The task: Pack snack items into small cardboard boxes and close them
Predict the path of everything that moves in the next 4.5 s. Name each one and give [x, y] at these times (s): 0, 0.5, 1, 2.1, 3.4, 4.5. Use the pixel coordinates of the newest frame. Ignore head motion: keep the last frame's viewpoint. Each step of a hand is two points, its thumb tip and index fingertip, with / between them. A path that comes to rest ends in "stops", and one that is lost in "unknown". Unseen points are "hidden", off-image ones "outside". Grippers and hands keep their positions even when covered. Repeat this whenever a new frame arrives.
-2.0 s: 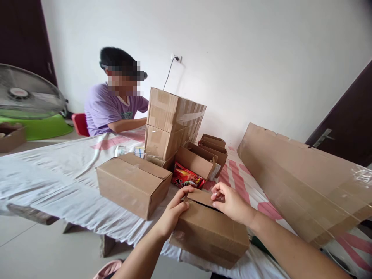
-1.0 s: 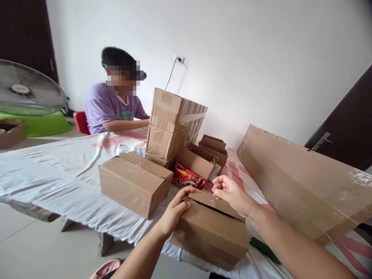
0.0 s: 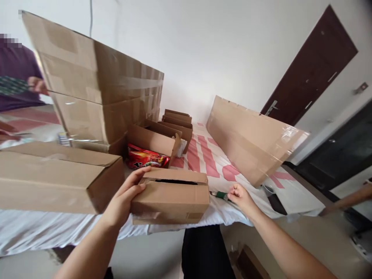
small cardboard box with notched flaps: [171, 198] [171, 197] [169, 196] [178, 198] [174, 191] [172, 191]
yellow snack box: hidden hidden hidden [171, 195] [185, 171] [197, 142]
left hand: [146, 181]/[150, 168] [146, 181]/[149, 168] [146, 180]/[148, 168] [147, 201]/[146, 203] [152, 206]/[139, 165] [188, 144]/[172, 125]
right hand: [226, 193]/[230, 190] [237, 212]/[237, 205] [232, 214]/[238, 214] [189, 202]/[182, 203] [196, 180]/[195, 165] [216, 150]/[205, 140]

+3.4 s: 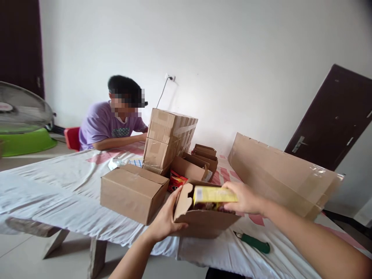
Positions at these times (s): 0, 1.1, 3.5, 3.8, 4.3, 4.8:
small cardboard box with notched flaps: [205, 215] [208, 209] [208, 209] [194, 179] [196, 175] [195, 175]
yellow snack box: [215, 197] [226, 173] [203, 209] [191, 208] [191, 201] [192, 199]
left hand: [188, 224]/[181, 187] [221, 174]/[209, 159] [188, 216]/[182, 203] [177, 213]/[173, 196] [178, 209]/[174, 194] [178, 215]/[173, 199]
right hand: [224, 206]/[223, 193] [241, 181]/[231, 172] [205, 217]/[207, 206] [195, 218]/[199, 204] [192, 215]/[187, 205] [192, 205]/[186, 201]

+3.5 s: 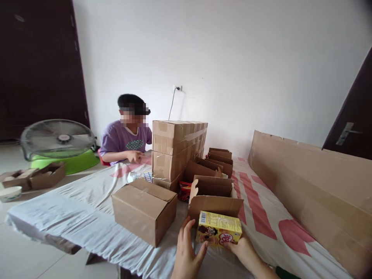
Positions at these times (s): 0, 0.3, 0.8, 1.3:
small cardboard box with notched flaps: [214, 203] [201, 200] [203, 196] [204, 195]
yellow snack box: [219, 229] [205, 227] [204, 218] [205, 215]
left hand: [201, 239]/[194, 222] [189, 233]/[183, 214] [190, 227]/[185, 210] [191, 235]/[185, 215]
right hand: [222, 240]/[225, 224] [211, 239]/[215, 221] [205, 236]/[198, 224] [205, 224]/[197, 219]

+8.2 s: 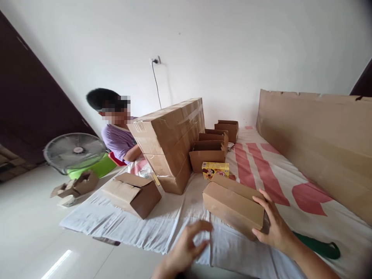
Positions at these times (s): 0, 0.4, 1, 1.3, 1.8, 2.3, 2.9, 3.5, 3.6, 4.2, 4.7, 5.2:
small taped cardboard box: [234, 206] [234, 206] [235, 207] [235, 205] [235, 206] [237, 208] [235, 206] [232, 206] [230, 208] [227, 210] [224, 210] [221, 211]
long cardboard box with loose flaps: [133, 195] [134, 195] [136, 198] [136, 196] [134, 192] [128, 199] [128, 246] [155, 220] [149, 222] stops
green utility knife: [317, 246] [317, 246] [317, 246] [317, 246] [317, 246] [317, 246] [317, 246] [317, 246] [317, 246] [291, 236] [266, 192] [216, 200]
left hand: [205, 238]/[209, 229] [139, 196]/[131, 188] [141, 201]/[136, 179] [144, 196]/[141, 194] [158, 196]/[148, 184] [139, 194]/[121, 196] [105, 274]/[102, 245] [140, 240]/[133, 223] [148, 242]/[142, 231] [208, 208]/[214, 209] [207, 210]/[210, 206] [206, 211]/[210, 207]
right hand: [256, 224]/[254, 199] [256, 225]/[254, 198] [254, 222]/[254, 198] [255, 222]/[255, 198] [255, 224]/[255, 198] [254, 221]/[256, 198] [254, 221]/[255, 198] [259, 228]/[253, 200] [260, 230]/[252, 200] [296, 241]/[285, 224] [276, 197]/[266, 188] [233, 204]/[222, 198]

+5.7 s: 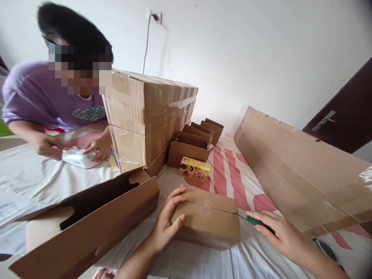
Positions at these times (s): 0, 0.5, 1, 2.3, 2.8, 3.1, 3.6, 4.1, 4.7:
small taped cardboard box: [206, 217] [205, 219] [206, 220] [205, 221] [205, 223] [205, 223] [204, 224] [205, 224] [208, 222]
green utility knife: [257, 223] [212, 211] [249, 222] hidden hidden hidden hidden hidden [263, 246]
right hand: [257, 224]/[245, 213] [219, 213]/[207, 202] [251, 224]/[239, 211] [211, 217]/[206, 211] [210, 220]/[208, 218] [208, 218]/[209, 220] [210, 220]/[203, 223] [212, 216]/[206, 219] [242, 200]/[237, 199]

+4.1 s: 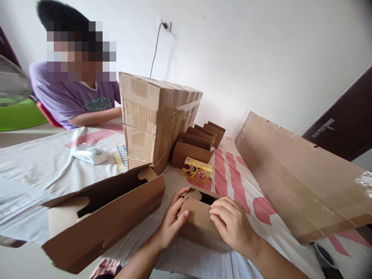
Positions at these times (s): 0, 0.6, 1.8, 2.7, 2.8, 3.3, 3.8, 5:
small taped cardboard box: [208, 220] [211, 218] [212, 221] [216, 219] [216, 219] [216, 222] [210, 223] [219, 239]
left hand: [188, 210]/[194, 203] [188, 210]/[193, 202] [189, 217]/[193, 210] [184, 224]/[191, 219] [189, 228]/[194, 219] [200, 249]/[203, 237] [201, 277]/[211, 235] [209, 268]/[203, 263]
right hand: [215, 212]/[210, 215] [244, 198]/[239, 198] [216, 216]/[210, 211] [255, 267]/[250, 272] [255, 276]/[248, 277] [256, 239]/[252, 243] [229, 266]/[220, 230] [230, 232]/[229, 238]

